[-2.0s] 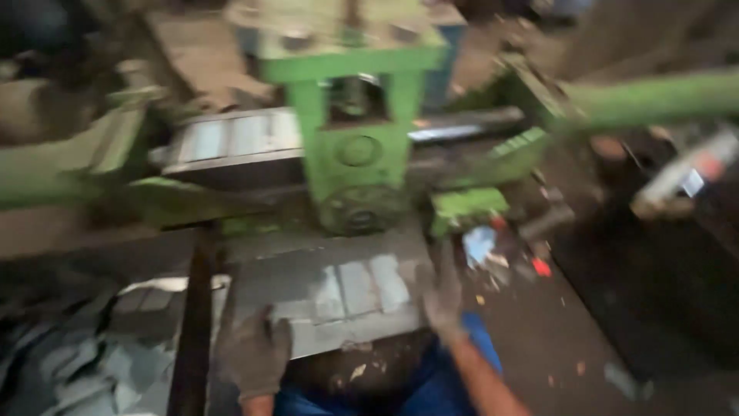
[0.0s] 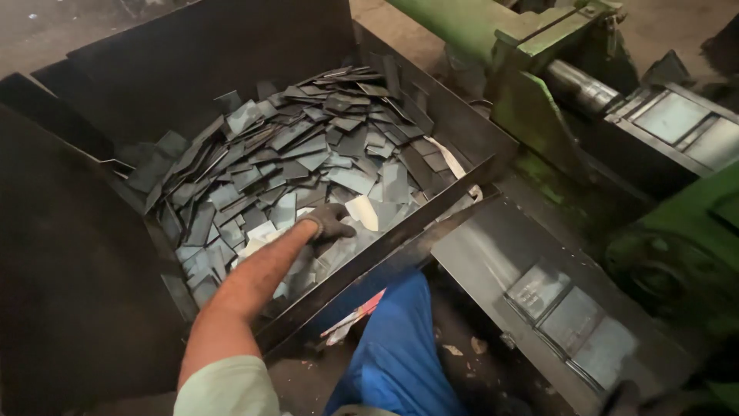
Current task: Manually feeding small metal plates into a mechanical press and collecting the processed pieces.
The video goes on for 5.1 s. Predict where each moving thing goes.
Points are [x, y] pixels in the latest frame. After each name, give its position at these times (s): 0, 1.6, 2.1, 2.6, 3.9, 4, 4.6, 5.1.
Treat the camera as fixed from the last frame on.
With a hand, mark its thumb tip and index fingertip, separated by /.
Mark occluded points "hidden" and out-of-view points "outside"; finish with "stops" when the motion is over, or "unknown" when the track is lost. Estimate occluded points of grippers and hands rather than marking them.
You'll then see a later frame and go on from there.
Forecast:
small stack of metal blanks: hidden hidden [338, 199] [306, 180] [586, 404] [581, 402] [586, 396] [543, 395]
left hand: [353, 234]/[350, 215] [328, 203]/[325, 189] [338, 209]/[335, 194] [300, 175]/[295, 160] [550, 333]/[622, 385] [547, 328]/[619, 378] [537, 308]/[614, 355] [520, 339]/[566, 374]

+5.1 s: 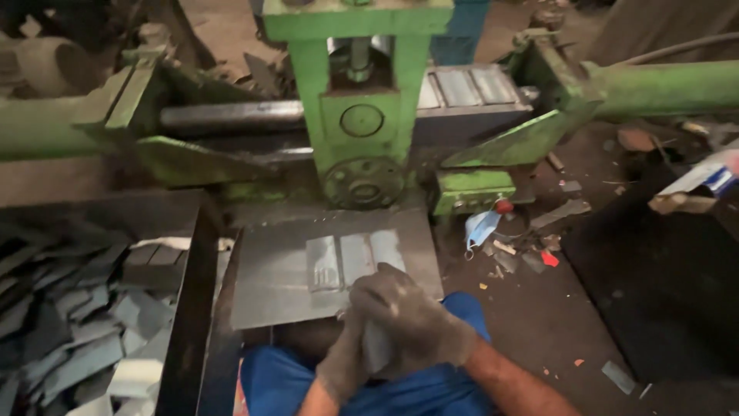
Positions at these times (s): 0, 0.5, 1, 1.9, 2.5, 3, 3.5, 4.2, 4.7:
small rectangular metal plate: [493, 84] [493, 76] [520, 83] [379, 265] [387, 251] stops
small rectangular metal plate: [458, 88] [458, 88] [458, 88] [458, 88] [458, 88] [451, 77] [424, 206] [352, 257] [356, 258]
small stack of metal blanks: [376, 342] [255, 279] [265, 281] [262, 280] [262, 282] [262, 272] [264, 278] [300, 264] [304, 262]
left hand: [343, 319]/[381, 304] [271, 273]/[242, 265] [283, 278]/[252, 259] [277, 285]/[248, 273] [274, 282]/[248, 267] [277, 277]/[250, 262] [278, 276]/[255, 261] [317, 270]/[292, 250] [318, 272]/[297, 253]
right hand: [378, 364]/[351, 294] [487, 77]/[509, 58] [527, 102]/[528, 106] [386, 300]/[367, 230] [430, 169]/[443, 153] [447, 75]/[466, 72] [447, 214]/[440, 203] [354, 298]/[342, 228] [332, 299]/[318, 235]

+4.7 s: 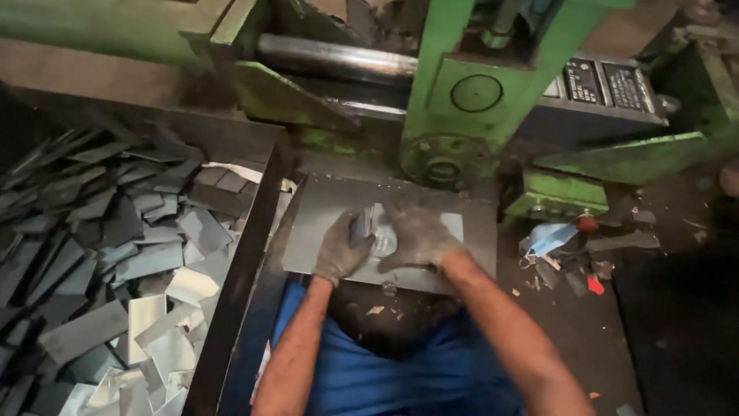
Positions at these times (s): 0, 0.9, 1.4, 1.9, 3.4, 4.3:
small rectangular metal plate: [552, 88] [577, 73] [589, 66] [402, 236] [386, 233] [386, 233]
small stack of metal blanks: [361, 226] [362, 225] [349, 228] [356, 224] [463, 336] [326, 233]
left hand: [373, 240]/[356, 216] [372, 238]/[358, 215] [362, 235]/[358, 221] [365, 232]/[356, 221] [452, 326]/[461, 307] [340, 233]/[322, 212]
right hand: [386, 273]/[386, 205] [542, 60]/[550, 62] [609, 74]/[601, 73] [412, 249]/[419, 221] [469, 354]/[471, 274] [634, 118]/[611, 36]

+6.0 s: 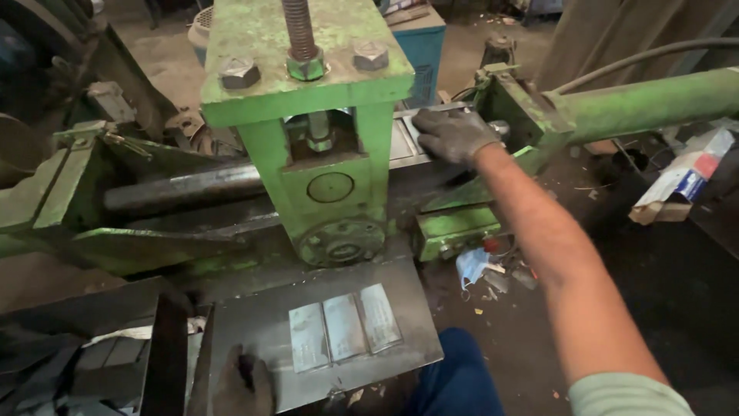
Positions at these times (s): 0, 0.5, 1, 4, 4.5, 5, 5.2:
small rectangular metal plate: [418, 131] [176, 250] stops
small rectangular metal plate: [457, 116] [459, 127] [265, 159] stops
right hand: [421, 141]/[416, 121] [469, 136]/[465, 118] [473, 141]/[489, 107] unknown

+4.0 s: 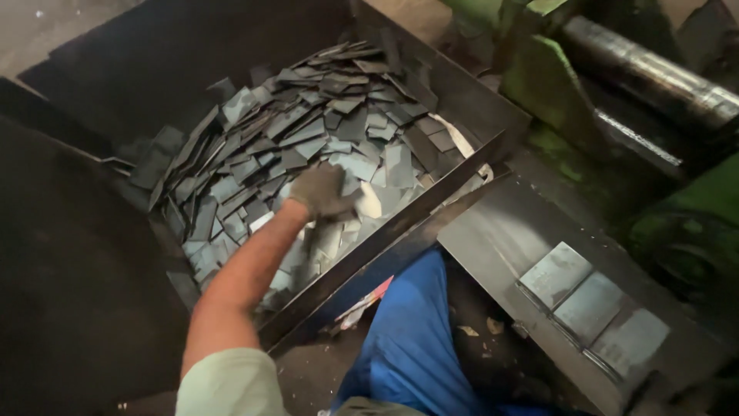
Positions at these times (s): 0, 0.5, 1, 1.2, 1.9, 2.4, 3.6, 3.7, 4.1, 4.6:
small stack of metal blanks: hidden hidden [374, 164] [393, 159] [405, 125] [609, 243] outside [545, 415] outside outside
left hand: [349, 204]/[331, 184] [368, 200]/[357, 176] [390, 156]/[383, 136] [401, 157]/[391, 142] [407, 126]/[405, 108] [606, 243]/[603, 202] outside [526, 407]/outside [683, 136]/[679, 117] [708, 41]/[674, 33]

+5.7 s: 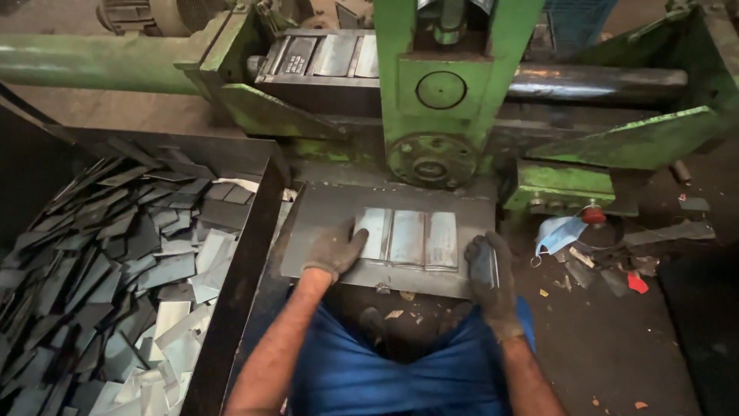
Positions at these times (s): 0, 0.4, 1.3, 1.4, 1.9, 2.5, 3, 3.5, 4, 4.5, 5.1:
small rectangular metal plate: [335, 54] [335, 54] [332, 54] [334, 53] [319, 128] [411, 234] [414, 242] [414, 243] [416, 242] [410, 235] [410, 235]
left hand: [363, 231]/[352, 219] [373, 232]/[357, 218] [348, 57]/[322, 52] [348, 61]/[323, 60] [309, 152]/[303, 141] [412, 256]/[411, 218] [423, 277]/[433, 211] [416, 274]/[431, 206] [424, 272]/[430, 205] [360, 72]/[353, 58] [369, 17]/[364, 22]
right hand: [470, 263]/[484, 237] [469, 261]/[481, 240] [475, 259]/[482, 241] [474, 261]/[480, 241] [471, 261]/[478, 243] [467, 277]/[485, 238] [467, 281]/[486, 239] [469, 284]/[485, 239] [467, 280]/[486, 239] [469, 282]/[484, 237] [468, 290]/[482, 240]

